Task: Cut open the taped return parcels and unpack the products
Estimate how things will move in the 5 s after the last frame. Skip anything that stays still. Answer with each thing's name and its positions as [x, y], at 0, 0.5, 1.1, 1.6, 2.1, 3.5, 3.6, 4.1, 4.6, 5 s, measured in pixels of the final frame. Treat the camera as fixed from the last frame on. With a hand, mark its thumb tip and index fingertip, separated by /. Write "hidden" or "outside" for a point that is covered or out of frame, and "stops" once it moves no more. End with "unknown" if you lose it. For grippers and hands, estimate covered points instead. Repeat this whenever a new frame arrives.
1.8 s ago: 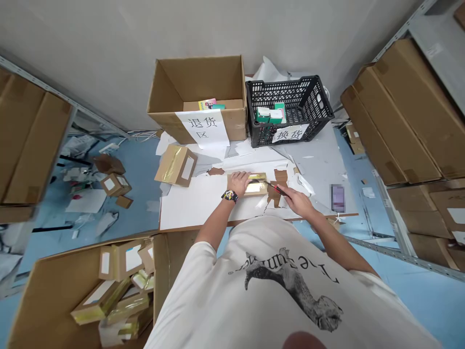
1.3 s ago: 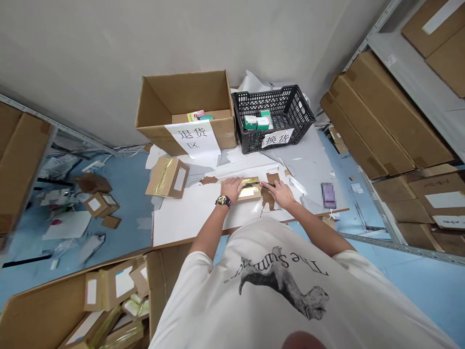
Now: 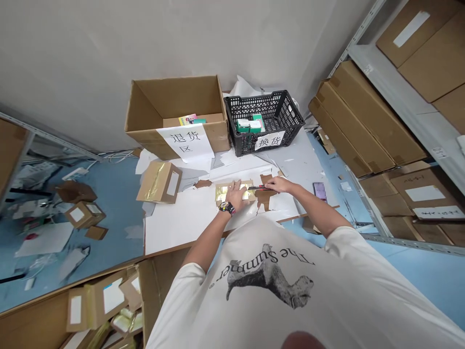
red and black utility knife: [262, 187] [265, 187] [266, 194] [232, 203] [205, 212] [209, 219] [214, 215] [213, 213] [216, 207] [215, 206]
left hand: [247, 203]/[246, 192] [249, 205]/[247, 195] [250, 200]/[247, 188] [233, 198]/[235, 194] [208, 213]/[206, 207] [214, 225]/[215, 215] [217, 224]/[219, 213] [218, 223]/[221, 211] [219, 219]/[220, 208] [219, 216]/[220, 205]
right hand: [263, 186]/[267, 191] [265, 187]/[266, 189] [273, 191]/[275, 194] [236, 205]/[232, 196] [235, 207]/[232, 200] [234, 195]/[226, 189] [233, 195]/[227, 189] [234, 196]/[227, 191] [233, 193]/[228, 188] [233, 192]/[228, 188]

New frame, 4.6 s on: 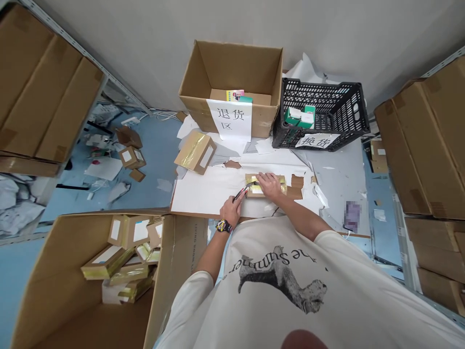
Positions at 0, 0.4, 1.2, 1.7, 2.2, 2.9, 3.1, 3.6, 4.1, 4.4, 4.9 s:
red and black utility knife: [240, 194] [241, 192] [224, 190] stops
small cardboard parcel with yellow tape: [265, 185] [266, 185] [265, 186] [264, 189] [264, 189] [266, 185] [268, 183] [264, 180] [264, 176] [265, 171] [265, 171]
green and white product box: hidden hidden hidden [267, 192] [267, 192] [264, 185] [265, 183] [263, 177] [292, 170] [292, 179] [296, 188]
left hand: [237, 204]/[241, 193] [238, 201]/[242, 191] [224, 197]/[223, 189] [261, 193]/[262, 196] [250, 191]/[250, 180] [255, 196]/[257, 167] [257, 194]/[258, 165] [258, 192]/[252, 164] [259, 177]/[252, 159] [258, 168]/[257, 167] [267, 185]/[276, 192]
right hand: [258, 184]/[254, 177] [259, 183]/[254, 177] [272, 184]/[269, 180] [270, 203]/[265, 202] [283, 195]/[280, 193] [256, 188]/[255, 181] [250, 188]/[252, 176] [264, 186]/[266, 174] [296, 175]/[309, 162] [300, 181]/[308, 167] [303, 182]/[302, 167]

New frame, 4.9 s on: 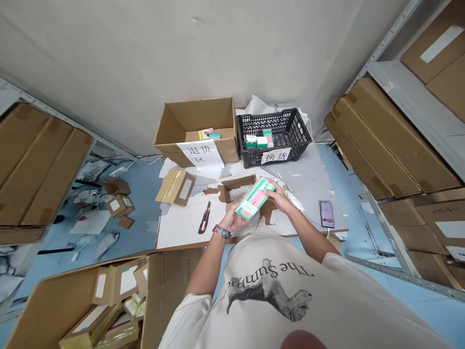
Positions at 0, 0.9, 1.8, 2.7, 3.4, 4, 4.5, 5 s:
green and white product box: [255, 199] [265, 214] [266, 214] [265, 217] [266, 219] [267, 219] [264, 218] [260, 220]
left hand: [240, 201]/[251, 206] [266, 226]/[258, 214] [243, 211]/[246, 196] [265, 222]/[260, 208] [263, 218]/[263, 207] [263, 216]/[263, 207] [269, 221]/[260, 204] [261, 222]/[260, 206]
right hand: [264, 192]/[263, 180] [266, 221]/[262, 206] [263, 229]/[261, 220] [271, 218]/[265, 215] [267, 212]/[268, 217] [267, 209]/[262, 208] [266, 218]/[262, 209] unknown

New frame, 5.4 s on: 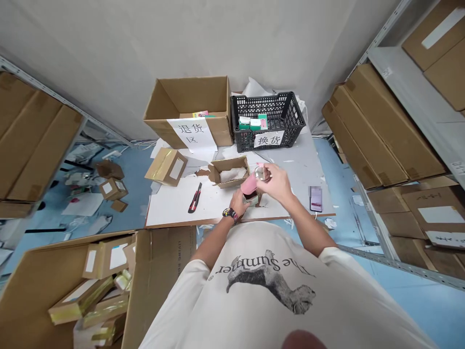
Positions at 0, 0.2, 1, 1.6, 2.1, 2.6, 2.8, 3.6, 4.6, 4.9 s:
pink bottle with silver cap: [253, 181] [256, 175] [253, 177] [254, 179] [252, 182] [267, 179] [272, 177] [257, 188] hidden hidden
left hand: [250, 202]/[248, 188] [239, 193]/[240, 184] [243, 190]/[247, 179] [243, 189]/[254, 182] [248, 196]/[247, 183] [247, 194]/[248, 188] [251, 194]/[251, 189] [254, 201]/[250, 187] [255, 201]/[245, 183] [254, 204]/[251, 190]
right hand: [258, 180]/[258, 170] [273, 169]/[271, 158] [257, 161]/[255, 145] [257, 163]/[254, 149] [266, 164]/[256, 156] [277, 175]/[279, 161] [281, 175]/[286, 162] [259, 192]/[254, 180] [253, 198]/[251, 193] [264, 202]/[263, 200]

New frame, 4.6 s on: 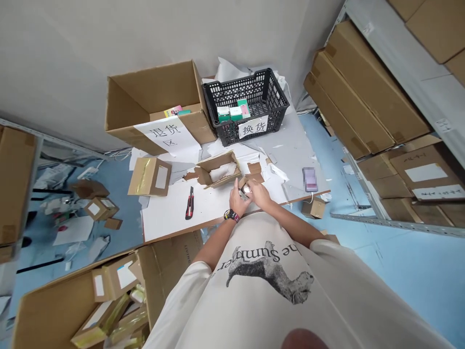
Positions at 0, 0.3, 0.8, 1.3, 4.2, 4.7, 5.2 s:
small cardboard parcel with yellow tape: [219, 171] [219, 171] [219, 171] [219, 171] hidden [376, 231] [286, 196]
green and white product box: [246, 191] [248, 190] [255, 187] [254, 192] [259, 104] stops
left hand: [252, 195]/[239, 179] [251, 198]/[246, 185] [250, 199]/[246, 183] [250, 199]/[250, 185] unknown
right hand: [249, 192]/[246, 188] [261, 194]/[260, 192] [255, 193]/[257, 184] [255, 200]/[252, 190] [462, 307]/[428, 270] unknown

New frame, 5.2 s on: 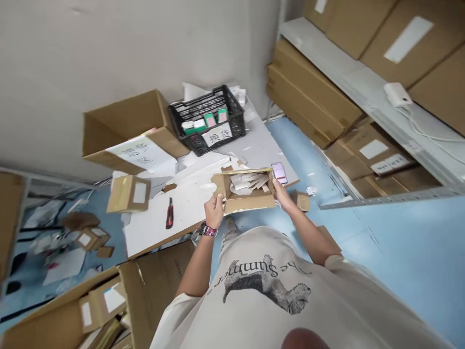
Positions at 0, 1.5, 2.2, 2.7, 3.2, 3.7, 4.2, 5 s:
red and black utility knife: [170, 213] [170, 213] [171, 212] [173, 194] [188, 186] [184, 186] [181, 187] [186, 194]
small cardboard parcel with yellow tape: [247, 189] [197, 182] [205, 191] [191, 188] [200, 192] [199, 192] [202, 194] [202, 197]
left hand: [221, 194]/[225, 200] [188, 198]/[173, 184] [179, 220]/[171, 214] [169, 205]/[173, 203] [191, 203]/[182, 184] [191, 203]/[182, 186] [192, 204]/[184, 188] [197, 208]/[190, 191]
right hand: [272, 179]/[266, 176] [207, 169]/[208, 168] [209, 177]/[215, 173] [170, 191]/[175, 182] [194, 188]/[191, 187] [191, 189]/[190, 189] [187, 187]/[190, 188] [195, 194]/[197, 195]

